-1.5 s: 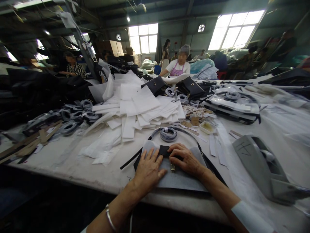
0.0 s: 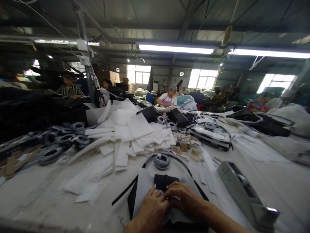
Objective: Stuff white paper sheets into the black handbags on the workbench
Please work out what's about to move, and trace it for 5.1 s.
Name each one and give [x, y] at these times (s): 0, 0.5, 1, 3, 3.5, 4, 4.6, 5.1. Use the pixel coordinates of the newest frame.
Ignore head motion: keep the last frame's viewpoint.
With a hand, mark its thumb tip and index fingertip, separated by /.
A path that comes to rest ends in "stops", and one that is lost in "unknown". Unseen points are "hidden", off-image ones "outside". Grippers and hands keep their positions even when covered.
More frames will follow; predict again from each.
white rectangular foam pad: hidden hidden hidden [162, 144] [161, 145] [179, 147] [184, 129] [165, 197]
right hand: [169, 205]/[163, 200] [167, 198]/[168, 203] [170, 199]/[168, 200] [161, 147]/[163, 140] [160, 142]/[164, 136] [198, 145]/[196, 143] [197, 135]/[195, 133] [193, 204]/[176, 200]

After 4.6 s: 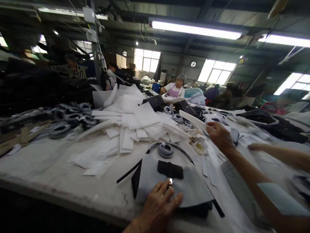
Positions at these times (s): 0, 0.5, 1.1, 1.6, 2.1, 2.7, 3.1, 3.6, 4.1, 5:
black handbag with white protective sheet: [170, 181] [170, 181] [170, 181] [170, 181] [170, 181] [170, 181] [170, 181] [170, 181] [170, 181] [162, 176]
white rectangular foam pad: [195, 121] [168, 183] [169, 184] [171, 184] [176, 185] [176, 187] [178, 189] [174, 189] [174, 188] [174, 186]
left hand: [178, 206]/[183, 195] [176, 209]/[181, 197] [177, 211]/[182, 198] [174, 206]/[178, 197] [164, 200]/[167, 199] [145, 191]/[154, 191] [169, 185]/[166, 177] [160, 173]/[159, 161] [167, 201]/[174, 187] [169, 203]/[174, 185]
right hand: [208, 129]/[206, 126] [196, 193]/[179, 187] [183, 196]/[169, 185] [184, 190]/[171, 181] [184, 199]/[169, 181] [172, 210]/[169, 180] [172, 200]/[163, 184] [166, 201]/[164, 179] [177, 210]/[170, 184] outside

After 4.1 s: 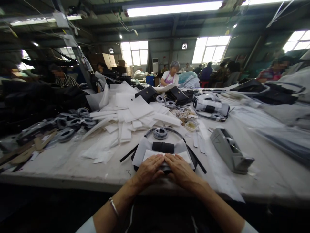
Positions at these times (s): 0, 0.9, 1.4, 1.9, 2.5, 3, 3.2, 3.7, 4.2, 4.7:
white rectangular foam pad: [166, 159] [165, 157] [166, 156] [171, 156] [169, 156] [166, 158] [166, 159] [167, 158] [164, 149] [160, 152]
white foam roll: hidden hidden hidden [245, 212] [162, 169] [151, 167] stops
left hand: [161, 168]/[165, 158] [162, 169]/[165, 156] [155, 169]/[167, 157] [160, 162]/[168, 156] [162, 165]/[167, 160] [163, 167]/[169, 159] [162, 167]/[169, 159] [165, 167]/[170, 158] [163, 159]/[167, 150] [156, 160]/[162, 154]
right hand: [170, 173]/[163, 157] outside unknown

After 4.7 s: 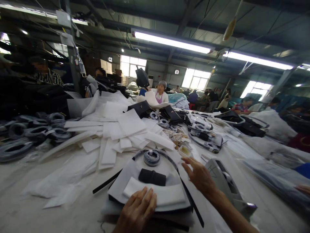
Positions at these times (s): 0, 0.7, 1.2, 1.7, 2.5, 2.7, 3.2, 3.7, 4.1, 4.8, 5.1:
black handbag with white protective sheet: [151, 190] [151, 186] [151, 183] [149, 184] [145, 171] [145, 172] [153, 191] [154, 204] [156, 196] [154, 199] [154, 200]
white rectangular foam pad: [155, 194] [150, 185] [147, 180] [145, 178] [141, 156] [141, 157] [149, 187] [156, 212] [159, 201] [159, 204] [158, 204]
white foam roll: [138, 213] [139, 206] [139, 202] [141, 202] [145, 175] [145, 177] [144, 209] [139, 228] [143, 215] stops
thin translucent wrapping strip: [186, 170] [198, 176] [210, 199] [183, 218] hidden hidden hidden [192, 182] [179, 159] [174, 176] [173, 177]
right hand: [184, 164]/[181, 160] [194, 160]/[194, 163] [212, 190]/[212, 198] [184, 212]/[183, 220] [185, 171]/[187, 161] [188, 193]/[188, 182] outside [188, 176]/[187, 171] [177, 155]/[176, 153] [170, 172]/[171, 172] [170, 166]/[175, 167]

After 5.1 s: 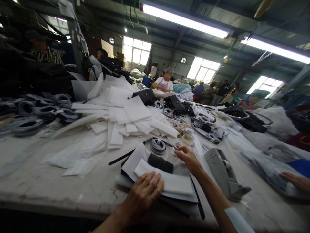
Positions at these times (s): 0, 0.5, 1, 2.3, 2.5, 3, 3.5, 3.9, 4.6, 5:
black handbag with white protective sheet: [160, 176] [160, 176] [160, 176] [160, 165] [160, 166] [158, 165] [160, 168] [158, 166] [161, 167] [162, 169]
white rectangular foam pad: [164, 179] [164, 179] [163, 180] [167, 172] [165, 171] [163, 172] [164, 173] [162, 171] [164, 172] [165, 174]
thin translucent wrapping strip: [177, 159] [177, 162] [177, 162] [178, 174] [174, 168] [176, 167] [184, 147] [177, 166] [178, 166] [177, 169]
left hand: [157, 191]/[164, 182] [157, 191]/[164, 182] [157, 192]/[164, 182] [162, 183]/[169, 175] [161, 186]/[169, 177] [171, 166]/[167, 170] [171, 169]/[168, 171] [172, 171]/[178, 164] [173, 174]/[177, 174] [174, 176]/[176, 177]
right hand: [175, 150]/[179, 152] [172, 152]/[179, 163] [176, 149]/[177, 153] [185, 181]/[181, 173] [175, 186]/[172, 179] [178, 180]/[174, 179] [190, 132]/[192, 136] [182, 178]/[179, 180] unknown

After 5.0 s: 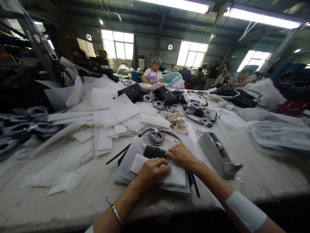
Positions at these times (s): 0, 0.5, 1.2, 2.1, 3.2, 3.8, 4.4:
thin translucent wrapping strip: [170, 162] [171, 161] [172, 167] [171, 173] [168, 222] [171, 216] [165, 180]
left hand: [167, 169]/[170, 171] [168, 170]/[168, 171] [168, 188]/[173, 182] [164, 186]/[173, 179] [170, 190]/[169, 182] [167, 183]/[171, 183] [166, 187]/[172, 180]
right hand: [167, 153]/[169, 156] [170, 189]/[167, 172] [174, 185]/[170, 175] [178, 180]/[175, 184] [175, 214]/[167, 214] [179, 232]/outside [164, 176]/[166, 185]

